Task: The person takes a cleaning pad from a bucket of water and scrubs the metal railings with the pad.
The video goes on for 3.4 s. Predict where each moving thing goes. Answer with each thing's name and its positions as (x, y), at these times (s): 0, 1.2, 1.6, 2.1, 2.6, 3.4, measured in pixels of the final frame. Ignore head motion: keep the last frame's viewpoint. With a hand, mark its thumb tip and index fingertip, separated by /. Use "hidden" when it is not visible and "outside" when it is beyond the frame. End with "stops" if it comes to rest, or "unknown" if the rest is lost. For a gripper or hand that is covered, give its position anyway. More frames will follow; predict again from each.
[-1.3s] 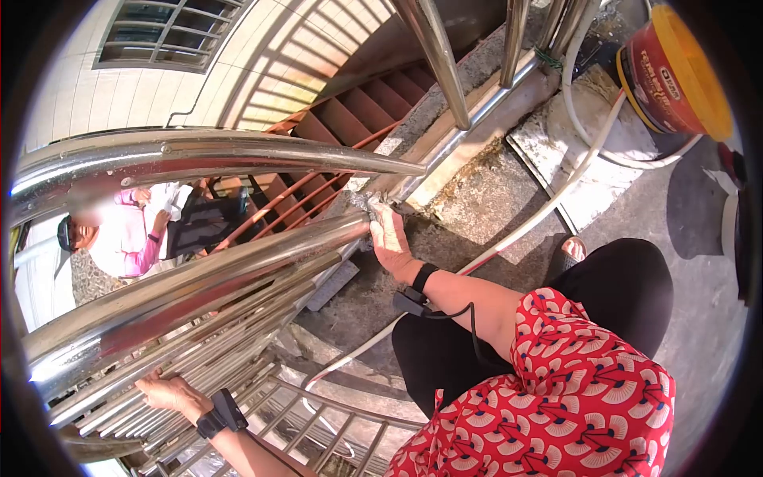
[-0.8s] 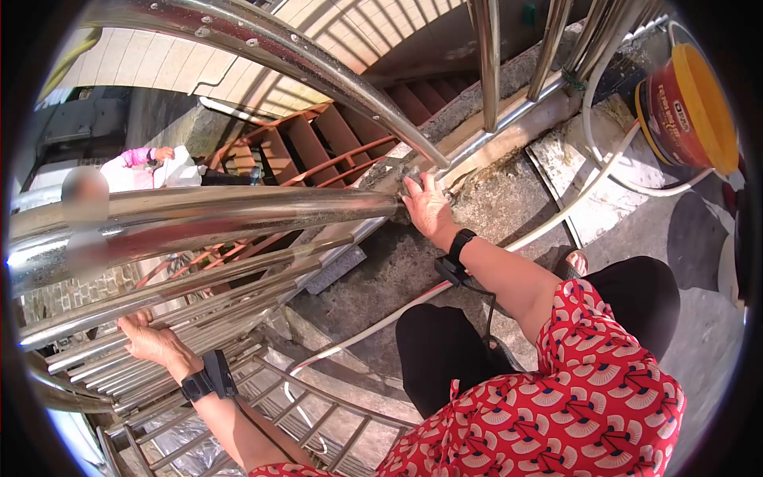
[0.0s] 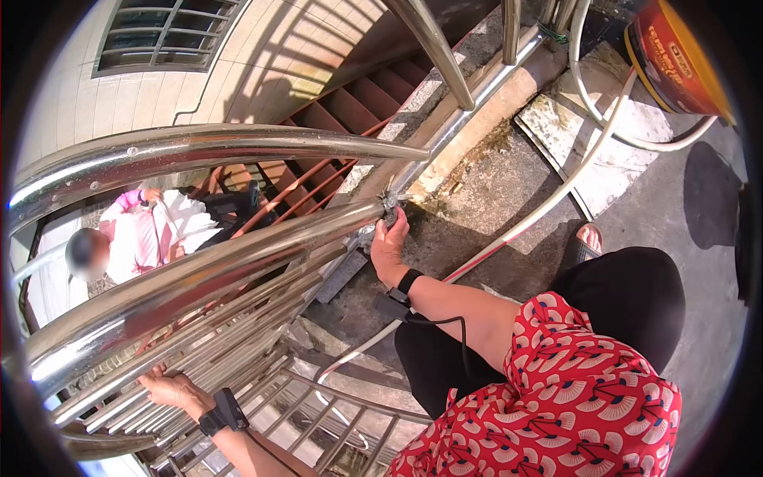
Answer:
gray steel wool cleaning pad with rag: (389, 210) (134, 346) hidden (60, 390) hidden hidden
left hand: (137, 365)/(147, 368) (137, 361)/(142, 364) (139, 358)/(145, 359) (140, 353)/(149, 354) (139, 355)/(140, 354) (135, 357)/(137, 353)
right hand: (382, 216)/(400, 202) (101, 326)/(97, 287) unknown

